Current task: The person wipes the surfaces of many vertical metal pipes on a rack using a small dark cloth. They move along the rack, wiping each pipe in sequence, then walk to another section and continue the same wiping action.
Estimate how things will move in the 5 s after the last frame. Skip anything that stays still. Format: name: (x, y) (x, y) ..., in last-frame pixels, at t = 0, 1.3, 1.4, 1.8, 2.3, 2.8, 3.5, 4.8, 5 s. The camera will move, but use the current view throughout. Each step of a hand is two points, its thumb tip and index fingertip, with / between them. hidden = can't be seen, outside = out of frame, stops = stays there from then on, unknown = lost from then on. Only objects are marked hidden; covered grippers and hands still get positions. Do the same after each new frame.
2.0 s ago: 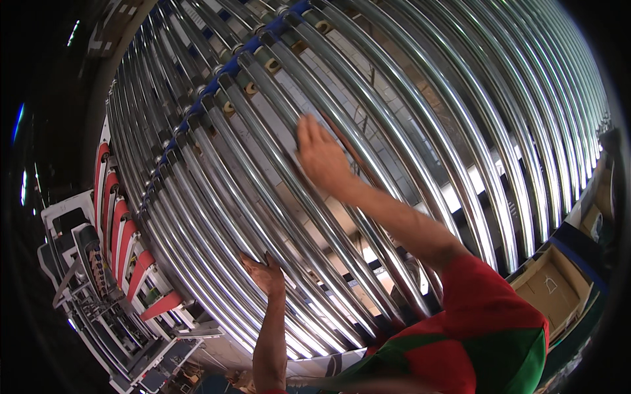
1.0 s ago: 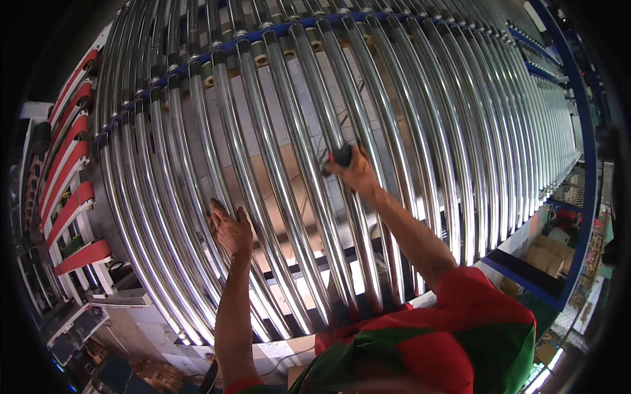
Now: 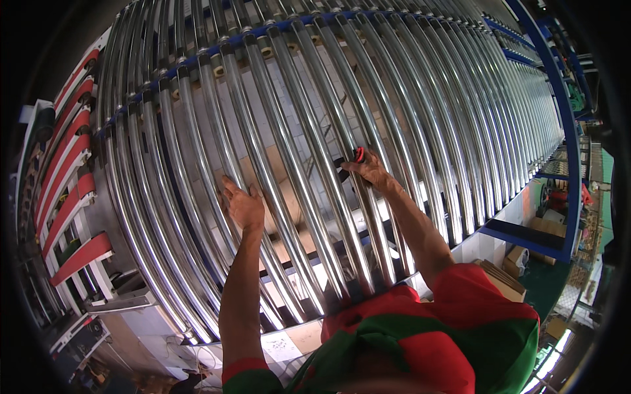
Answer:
small dark cloth with red trim: (354, 159) (294, 45) (302, 60) (294, 51) (262, 43) (329, 167) (245, 59) (299, 192) (319, 268)
left hand: (250, 187)/(221, 176) (244, 200)/(216, 190) (242, 200)/(214, 190) (238, 200)/(212, 189) (246, 203)/(215, 191) (249, 196)/(218, 185) (255, 193)/(223, 184) (244, 188)/(217, 181) (247, 184)/(219, 176)
right hand: (344, 172)/(357, 151) (285, 48)/(305, 33) (295, 63)/(313, 49) (292, 57)/(309, 38) (264, 43)/(277, 20) (314, 205)/(316, 174) (234, 75)/(244, 59) (293, 227)/(293, 206) (324, 299)/(318, 285)

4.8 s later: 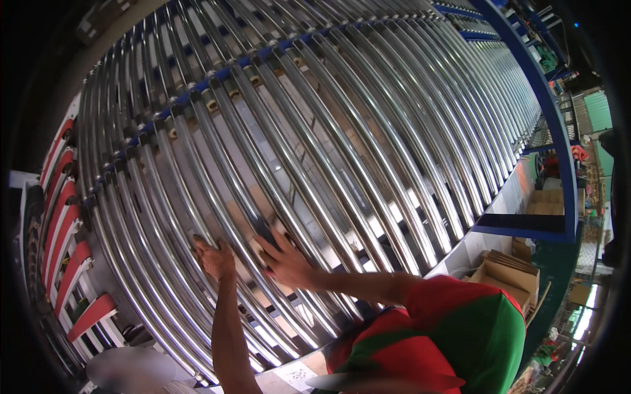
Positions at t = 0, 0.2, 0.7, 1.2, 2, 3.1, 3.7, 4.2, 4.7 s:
small dark cloth with red trim: (266, 236) (304, 303) (290, 304) (246, 228) (204, 176) (170, 130) (161, 133) (199, 196) (169, 118)
left hand: (219, 240)/(193, 237) (221, 235)/(194, 232) (288, 299)/(285, 286) (263, 238)/(239, 225) (216, 183)/(203, 182) (180, 142)/(165, 133) (172, 130)/(164, 141) (207, 206)/(191, 190) (174, 132)/(171, 121)
right hand: (267, 271)/(262, 251) (315, 332)/(307, 320) (270, 290)/(266, 273) (286, 163)/(300, 138) (290, 166)/(302, 140) stops

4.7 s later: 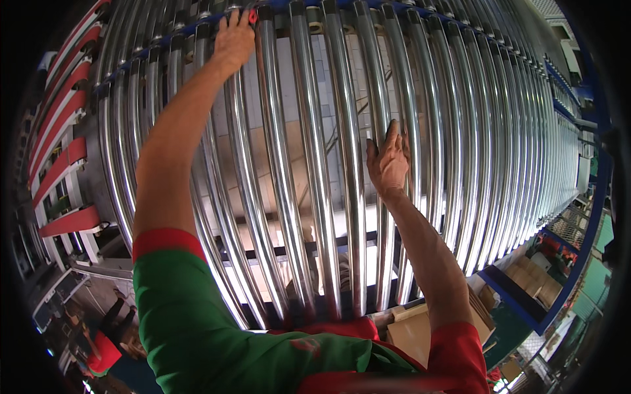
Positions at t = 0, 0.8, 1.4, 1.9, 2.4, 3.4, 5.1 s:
small dark cloth with red trim: (246, 17) (168, 91) (214, 31) (210, 91) (208, 54) (192, 70) (186, 103)
left hand: (244, 35)/(246, 21) (192, 114)/(178, 99) (221, 47)/(220, 33) (218, 101)/(207, 86) (217, 71)/(195, 58) (206, 71)/(189, 78) (194, 117)/(178, 100)

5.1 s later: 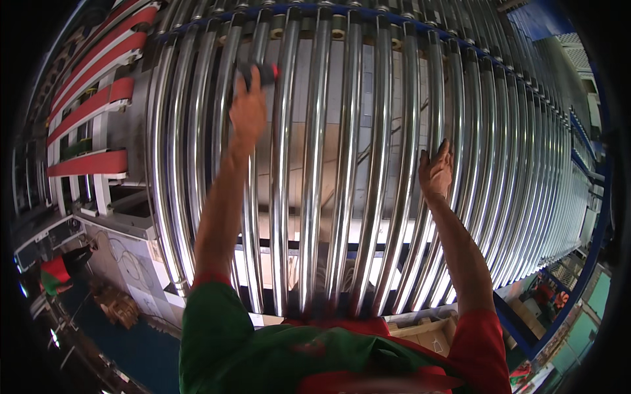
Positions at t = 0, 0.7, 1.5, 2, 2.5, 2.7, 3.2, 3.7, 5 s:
small dark cloth with red trim: (258, 75) (258, 51) (212, 192) (224, 53) (226, 15) (233, 15) (221, 119) (193, 171) (176, 202)
left hand: (263, 91)/(251, 70) (258, 59)/(255, 38) (221, 176)/(206, 165) (222, 61)/(218, 47) (226, 21)/(215, 20) (235, 20)/(229, 17) (232, 129)/(210, 121) (201, 179)/(184, 167) (180, 207)/(162, 197)
right hand: (426, 152)/(448, 139) (416, 161)/(439, 147) (418, 152)/(441, 141) (417, 158)/(441, 143) (419, 158)/(443, 144) (417, 160)/(443, 145) (426, 152)/(449, 138) (430, 155)/(451, 143) (431, 154)/(451, 143)

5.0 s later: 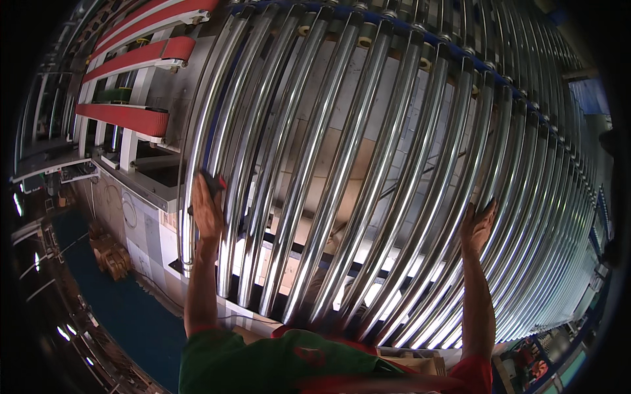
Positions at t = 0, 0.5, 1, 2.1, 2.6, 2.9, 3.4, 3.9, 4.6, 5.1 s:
small dark cloth with red trim: (210, 184) (269, 8) (216, 123) (276, 48) (242, 252) (289, 313) (409, 366) (441, 379) (472, 381) (520, 357)
left hand: (213, 191)/(196, 175) (275, 17)/(258, 9) (221, 133)/(211, 124) (278, 52)/(272, 39) (250, 259)/(243, 247) (291, 314)/(292, 303) (409, 368)/(417, 360) (447, 377)/(446, 373) (477, 380)/(477, 378) (522, 356)/(523, 352)
right hand: (474, 205)/(494, 200) (474, 211)/(496, 204) (473, 207)/(494, 201) (471, 209)/(495, 201) (469, 204)/(491, 201) (355, 320)/(375, 299) (408, 369)/(412, 361) (439, 386)/(444, 376) (476, 381)/(478, 377) (514, 363)/(521, 361)

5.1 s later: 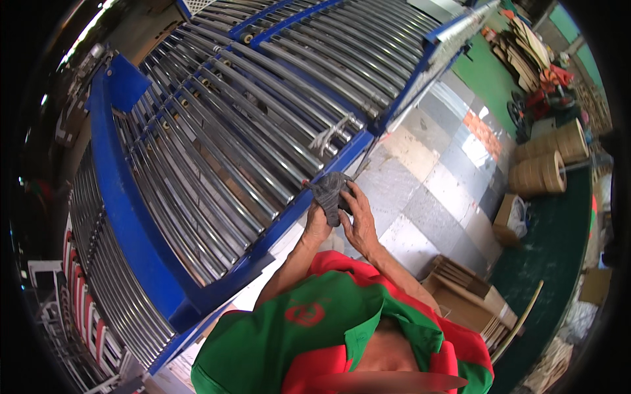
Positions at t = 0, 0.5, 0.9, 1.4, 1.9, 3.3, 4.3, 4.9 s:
small dark cloth with red trim: (330, 195) (286, 153) (291, 131) (229, 83) (209, 68) hidden (276, 112) (300, 72)
left hand: (327, 191)/(338, 181) (288, 159)/(285, 148) (303, 130)/(283, 131) (240, 85)/(226, 91) (218, 69)/(206, 74) (212, 77)/(199, 73) (296, 113)/(293, 116) (255, 113)/(238, 113)
right hand: (340, 211)/(344, 190) (321, 92)/(326, 83) (309, 67)/(315, 58) (313, 68)/(317, 56) (314, 69)/(316, 56) (320, 67)/(319, 53) (304, 105)/(297, 99) (302, 70)/(302, 71)

